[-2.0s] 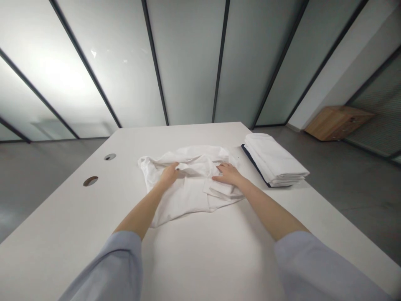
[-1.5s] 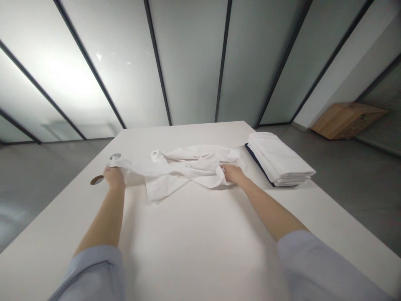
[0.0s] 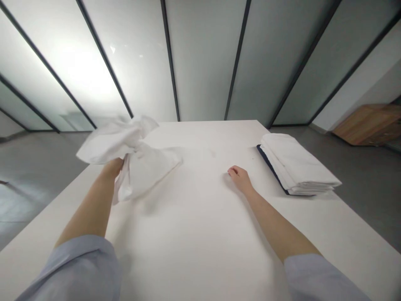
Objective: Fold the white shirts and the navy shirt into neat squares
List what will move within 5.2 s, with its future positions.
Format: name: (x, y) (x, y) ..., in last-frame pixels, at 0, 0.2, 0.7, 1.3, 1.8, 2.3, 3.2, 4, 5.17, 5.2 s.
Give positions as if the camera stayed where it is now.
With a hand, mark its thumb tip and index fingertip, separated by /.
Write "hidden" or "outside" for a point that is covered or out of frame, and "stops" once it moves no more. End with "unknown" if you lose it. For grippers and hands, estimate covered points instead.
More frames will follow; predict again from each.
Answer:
white shirt: hidden (110, 178) (113, 174) (128, 168) (109, 171) stops
white shirt: (297, 161) (297, 161) (297, 161) (287, 158) (289, 159) (261, 160) (212, 161) (195, 156) (206, 175) (206, 175)
right hand: (230, 171)/(229, 174) (229, 172)/(228, 175) (228, 172)/(227, 176) (291, 154)/(294, 149) (291, 160)/(308, 162) (255, 146)/(247, 144) (236, 164)/(233, 166) (218, 175)/(218, 169) (227, 166)/(225, 167) (227, 166)/(224, 166)

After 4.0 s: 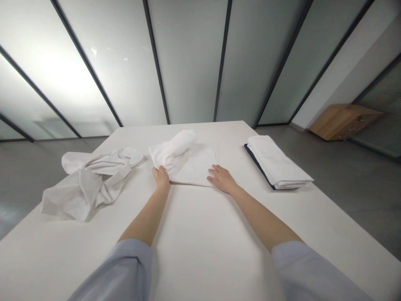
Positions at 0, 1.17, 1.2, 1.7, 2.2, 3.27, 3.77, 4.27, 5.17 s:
white shirt: (185, 159) (197, 177) (197, 177) (194, 179) (185, 178) (194, 178) (191, 174) (197, 185) (136, 178)
right hand: (210, 176)/(209, 170) (218, 167)/(216, 168) (217, 167)/(215, 167) (202, 173)/(196, 176) (207, 177)/(211, 168) (214, 171)/(213, 165) (219, 167)/(218, 165) (187, 174)/(184, 175) (225, 177)/(222, 178)

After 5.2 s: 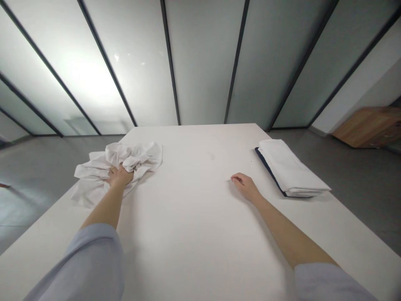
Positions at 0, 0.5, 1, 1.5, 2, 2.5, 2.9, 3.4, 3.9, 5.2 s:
white shirt: (149, 173) (117, 167) stops
white shirt: (291, 167) (291, 167) (284, 164) (222, 169) (214, 165) (212, 164) (195, 163) (205, 175) (208, 178) (198, 181)
right hand: (234, 179)/(231, 180) (255, 161)/(251, 160) (291, 164)/(301, 165) (231, 161)/(226, 161) (242, 165)/(237, 165) (233, 167)/(231, 168) (222, 178)/(220, 174) (230, 172)/(229, 169) (238, 172)/(234, 167) (219, 178)/(221, 171)

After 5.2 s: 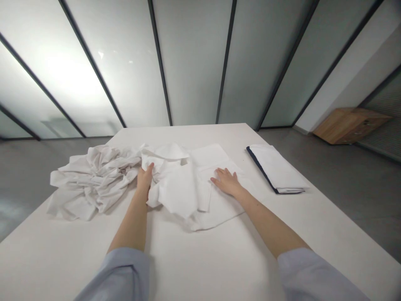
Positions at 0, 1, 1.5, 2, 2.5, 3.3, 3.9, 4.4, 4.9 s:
white shirt: (191, 184) (197, 189) (180, 180) (98, 169) (98, 179) stops
white shirt: (278, 167) (278, 167) (278, 167) (278, 167) (278, 167) (258, 170) (247, 172) (202, 177) (199, 167)
left hand: (152, 165)/(149, 163) (195, 186)/(196, 168) (171, 170)/(170, 163) (113, 170)/(99, 161) (136, 163)/(118, 149) (189, 180)/(189, 174) (194, 179)/(192, 169) (202, 194)/(200, 177) (199, 185)/(198, 178)
right hand: (212, 179)/(214, 172) (191, 176)/(189, 180) (235, 171)/(233, 177) (228, 175)/(229, 182) (232, 172)/(230, 177) unknown

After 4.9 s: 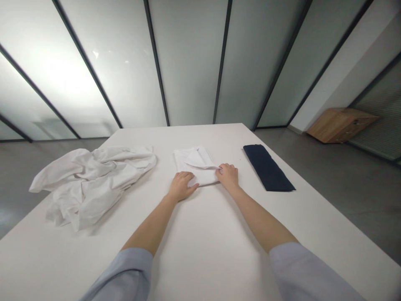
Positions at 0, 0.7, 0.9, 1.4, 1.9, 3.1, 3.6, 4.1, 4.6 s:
white shirt: (197, 166) (193, 167) (188, 165) (203, 172) (202, 172) (208, 177) (200, 187) (156, 150) hidden
right hand: (218, 171)/(218, 169) (213, 171)/(210, 170) (203, 180)/(203, 173) (221, 171)/(222, 169) (219, 163)/(217, 161) unknown

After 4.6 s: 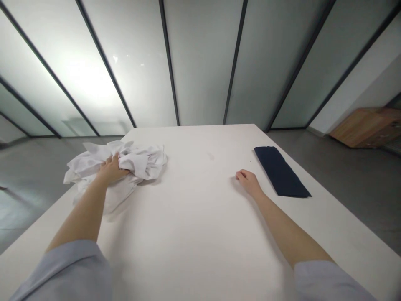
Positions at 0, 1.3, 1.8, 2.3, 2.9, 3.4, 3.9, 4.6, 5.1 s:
navy shirt: (281, 172) (258, 165) (208, 173) (209, 172) (208, 170) (211, 169) (218, 170) (208, 174) (207, 174)
right hand: (237, 174)/(237, 179) (257, 166)/(260, 161) (207, 185)/(208, 173) (223, 172)/(220, 170) (218, 178)/(216, 172) (228, 173)/(234, 170) (239, 172)/(245, 167) (230, 172)/(231, 171) (210, 165)/(207, 165)

